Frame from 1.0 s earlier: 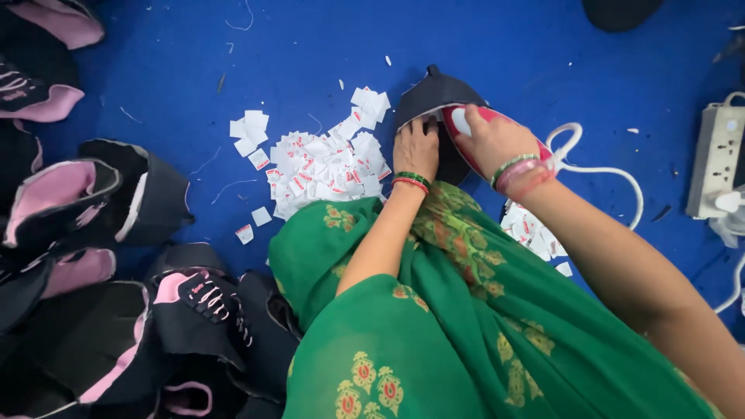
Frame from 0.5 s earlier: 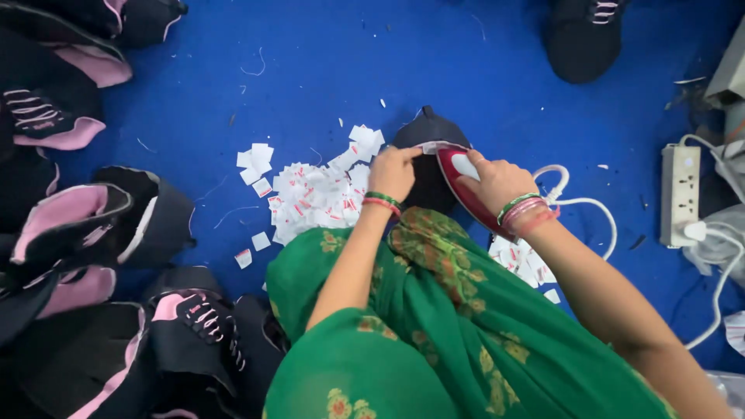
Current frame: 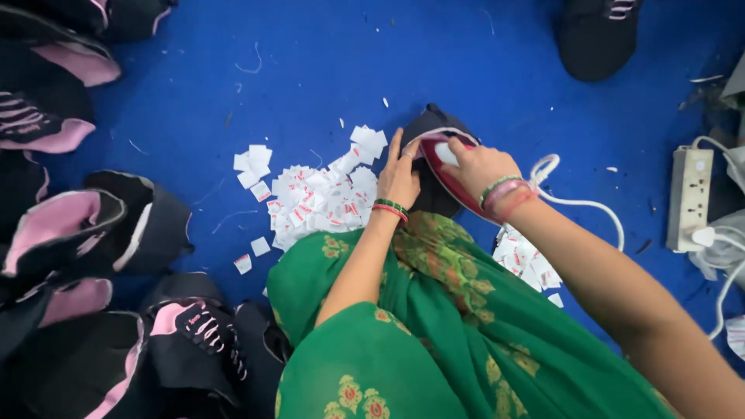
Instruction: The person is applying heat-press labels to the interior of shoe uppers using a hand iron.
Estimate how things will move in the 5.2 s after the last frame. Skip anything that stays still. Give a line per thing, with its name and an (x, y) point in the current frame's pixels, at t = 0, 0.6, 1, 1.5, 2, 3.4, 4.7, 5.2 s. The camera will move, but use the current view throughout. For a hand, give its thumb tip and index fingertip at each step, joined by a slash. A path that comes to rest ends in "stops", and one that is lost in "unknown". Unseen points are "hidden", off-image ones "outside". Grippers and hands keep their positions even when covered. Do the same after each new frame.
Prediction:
red and white hand iron: (460, 172) (459, 172) (458, 172) (476, 184) (474, 174) (530, 166) (567, 151) (567, 151)
dark shoe upper with pink lining: (143, 221) (143, 221) (143, 221) (143, 221) (143, 221) (143, 221) (437, 179) (416, 169)
left hand: (412, 174)/(418, 136) (413, 173)/(422, 140) (411, 172)/(420, 158) (409, 171)/(418, 146) (407, 169)/(414, 148) (298, 155)/(306, 137) (405, 204)/(403, 165) (386, 205)/(380, 167)
right hand: (445, 173)/(453, 151) (449, 170)/(459, 144) (449, 173)/(458, 149) (463, 174)/(478, 147) (451, 184)/(458, 152) (572, 150)/(551, 150) (459, 180)/(462, 183) (525, 224)/(524, 219)

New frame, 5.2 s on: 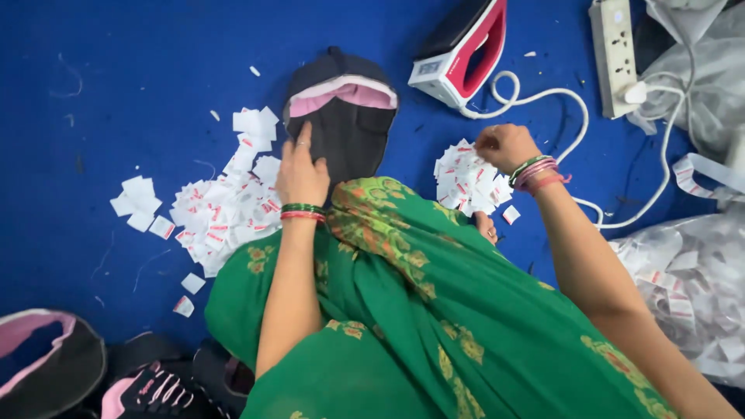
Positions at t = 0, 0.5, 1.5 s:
dark shoe upper with pink lining: (341, 114) (352, 116) (356, 101)
left hand: (322, 161)/(304, 120) (324, 150)/(317, 127) (333, 88)/(334, 86)
right hand: (482, 153)/(481, 147) (469, 165)/(471, 159) (384, 125)/(359, 94)

